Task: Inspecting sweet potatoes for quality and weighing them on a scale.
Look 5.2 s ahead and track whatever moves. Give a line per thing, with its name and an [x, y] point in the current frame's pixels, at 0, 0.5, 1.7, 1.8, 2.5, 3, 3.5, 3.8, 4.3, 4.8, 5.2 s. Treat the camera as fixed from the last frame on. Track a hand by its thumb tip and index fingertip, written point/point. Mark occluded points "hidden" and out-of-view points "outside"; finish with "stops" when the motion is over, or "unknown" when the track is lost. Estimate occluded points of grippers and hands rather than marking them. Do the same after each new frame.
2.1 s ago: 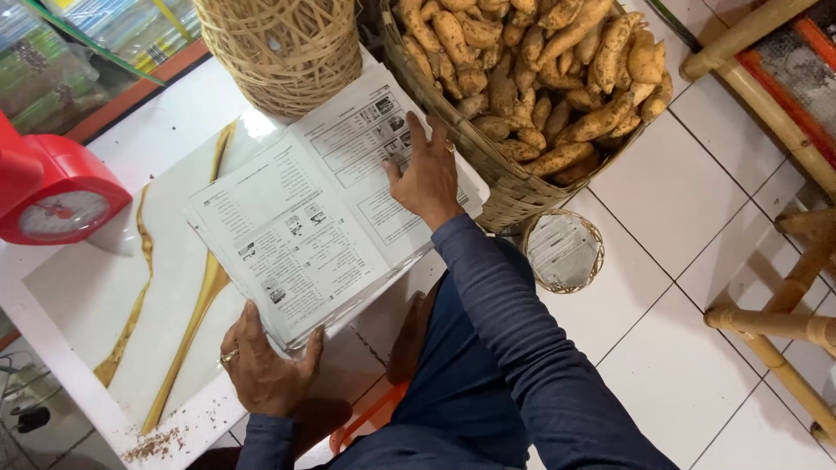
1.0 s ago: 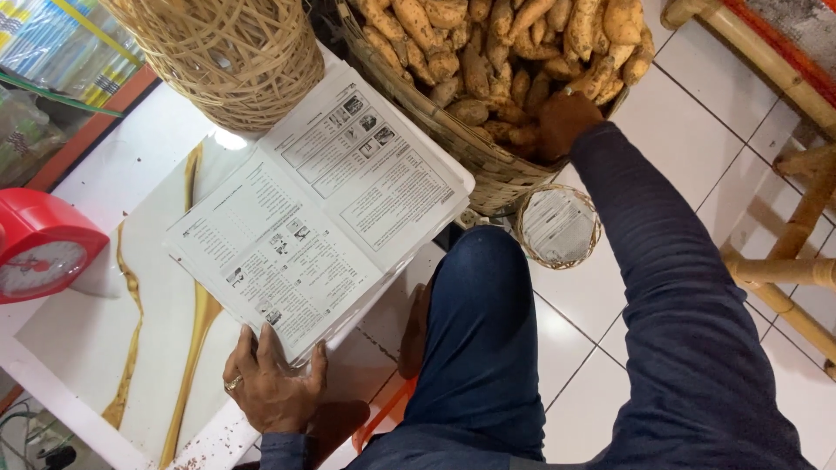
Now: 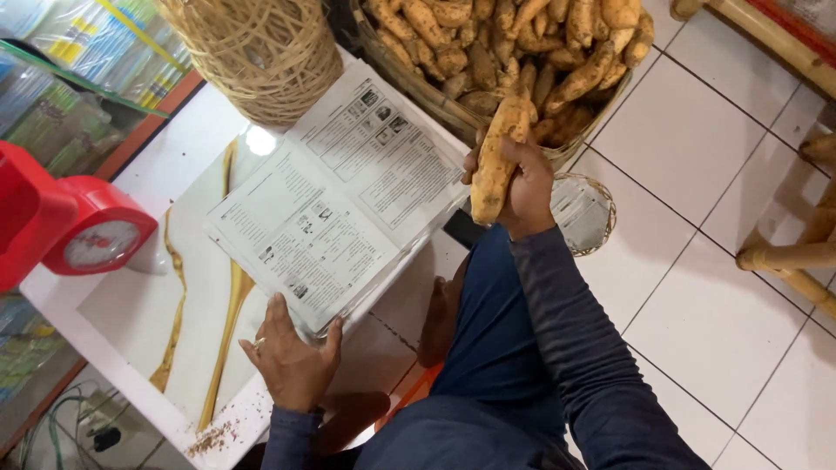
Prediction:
long tan sweet potato: [500, 154] [303, 308] [117, 434] [130, 421] [154, 403] [153, 412] [133, 430] [141, 416] [139, 425] [133, 425] [120, 439]
left hand: [338, 321]/[277, 294] [315, 412]/[304, 343] [170, 425]/[132, 385] [193, 408]/[152, 376] [207, 397]/[190, 370] [208, 401]/[191, 377] [174, 417]/[157, 390] [178, 413]/[174, 381] [180, 419]/[153, 387] [158, 421]/[149, 380] [138, 431]/[146, 386]
right hand: [503, 145]/[495, 118] [320, 279]/[297, 244] [143, 424]/[101, 386] [148, 408]/[111, 377] [174, 403]/[136, 380] [163, 398]/[134, 381] [165, 409]/[128, 389] [179, 409]/[129, 373] [170, 389]/[138, 380] [145, 413]/[115, 379] [123, 397]/[115, 379]

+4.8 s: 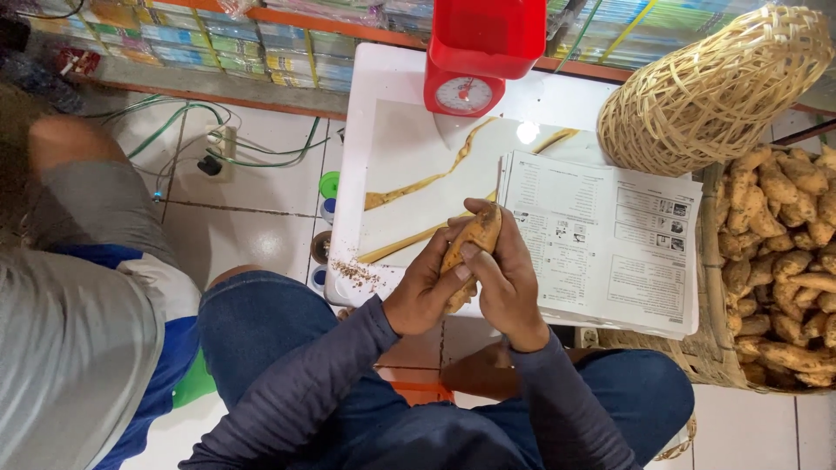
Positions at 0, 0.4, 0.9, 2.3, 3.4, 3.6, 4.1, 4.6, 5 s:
long tan sweet potato: [473, 248] [469, 249] [469, 253] [469, 255] [472, 263] stops
left hand: [465, 258]/[479, 226] [472, 255]/[487, 231] [456, 248]/[484, 270] [457, 253]/[483, 242] [457, 245]/[489, 279] [456, 246]/[489, 274] [459, 248]/[492, 279] [458, 243]/[489, 264] [456, 247]/[489, 266]
right hand: [470, 245]/[471, 203] [479, 223]/[475, 204] [476, 215]/[470, 203] [483, 254]/[461, 209] [490, 246]/[467, 212] [487, 250]/[468, 215] [493, 247]/[468, 217] [519, 216]/[471, 215] [496, 234]/[471, 210]

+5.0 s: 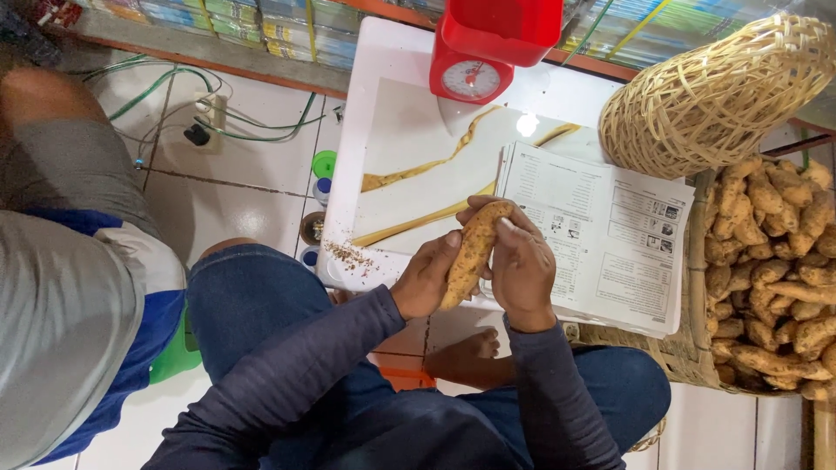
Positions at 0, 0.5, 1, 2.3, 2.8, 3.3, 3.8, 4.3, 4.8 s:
left hand: [457, 233]/[488, 255] [458, 237]/[492, 246] [456, 223]/[492, 241] [467, 242]/[493, 242] [464, 234]/[491, 250] [468, 226]/[492, 234] [481, 243]/[501, 233] [479, 241]/[490, 253] [469, 228]/[476, 247]
right hand: [500, 223]/[476, 196] [493, 242]/[468, 209] [474, 238]/[469, 205] [490, 241]/[469, 191] [508, 213]/[473, 198] [506, 239]/[489, 185] [502, 251]/[504, 192] [479, 253]/[485, 200] [467, 263]/[474, 204]

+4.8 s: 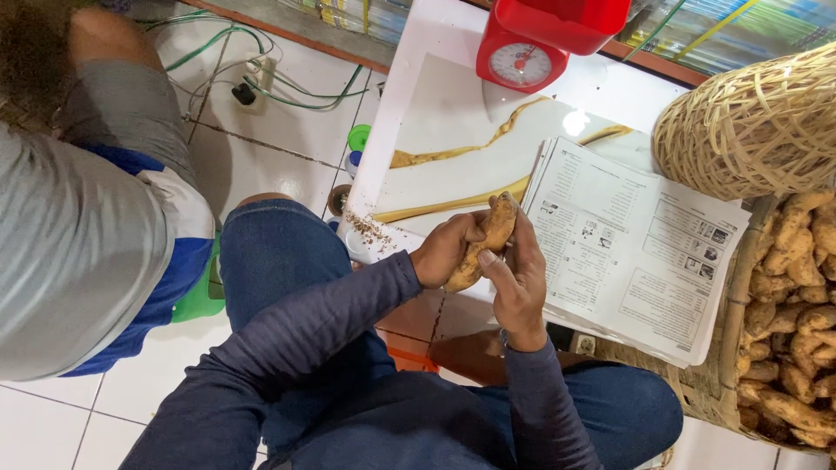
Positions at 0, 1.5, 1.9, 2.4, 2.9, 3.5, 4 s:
long tan sweet potato: [487, 242] [486, 239] [500, 237] [619, 167] [584, 179] [589, 207] [607, 199]
left hand: [492, 217]/[496, 239] [493, 224]/[509, 241] [511, 217]/[520, 239] [635, 165]/[665, 152] [594, 171]/[621, 180] [604, 207]/[623, 218] [607, 203]/[631, 178]
right hand: [483, 252]/[500, 193] [498, 237]/[500, 187] [498, 247]/[529, 182] [551, 237]/[538, 215] [522, 234]/[512, 224] [519, 249]/[514, 232] [578, 245]/[566, 235]

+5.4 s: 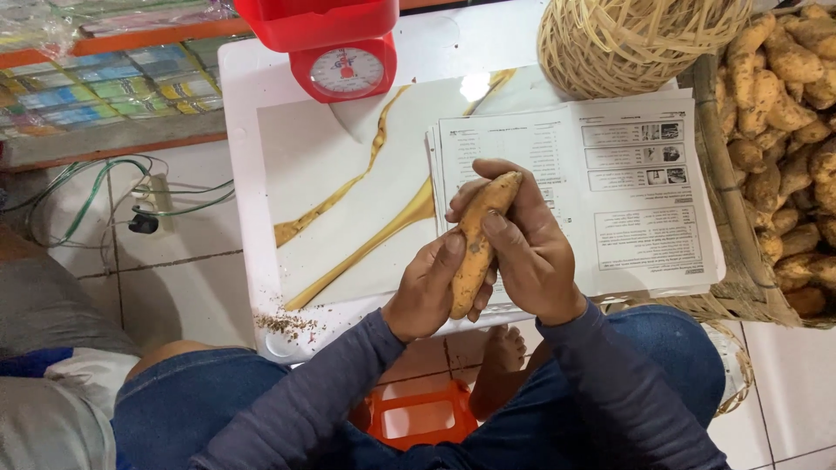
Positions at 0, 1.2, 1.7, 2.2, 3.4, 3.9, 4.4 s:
long tan sweet potato: [478, 240] [505, 254] [501, 253] [505, 240] [444, 215] [439, 211] [474, 235]
left hand: [456, 240]/[497, 255] [501, 301]/[506, 243] [499, 314]/[508, 281] [496, 283]/[504, 253] [438, 214]/[406, 175] [445, 218]/[445, 180] [462, 232]/[487, 215]
right hand: [488, 215]/[474, 170] [577, 166]/[525, 220] [574, 170]/[517, 229] [576, 162]/[518, 205] [502, 248]/[511, 230] [490, 225]/[500, 221] [496, 216]/[499, 159]

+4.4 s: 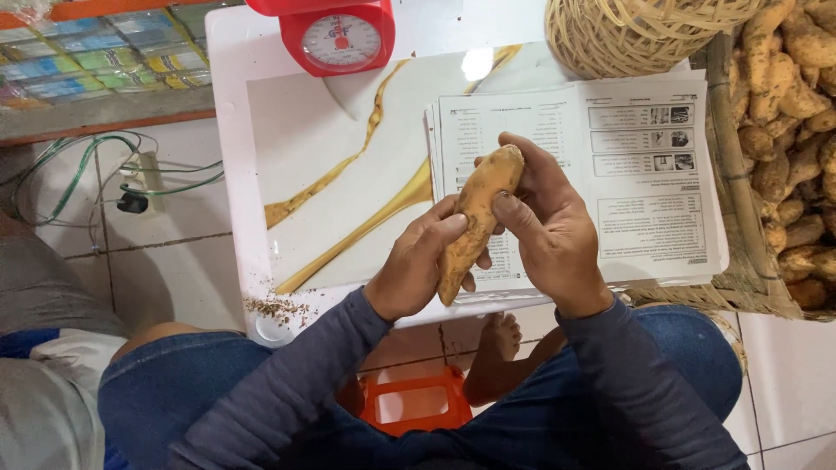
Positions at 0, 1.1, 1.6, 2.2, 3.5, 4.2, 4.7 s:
long tan sweet potato: [477, 219] [458, 225] [470, 232] [487, 238] [486, 226] [481, 236] [483, 228]
left hand: [463, 215]/[490, 199] [452, 212]/[477, 224] [460, 227]/[487, 214] [461, 222]/[507, 229] [462, 223]/[492, 209] [462, 224]/[492, 220] [463, 222]/[487, 211]
right hand: [500, 199]/[506, 138] [477, 216]/[480, 159] [477, 210]/[473, 162] [522, 176]/[501, 161] [502, 218]/[477, 169] [525, 179]/[474, 165] [505, 220]/[475, 162]

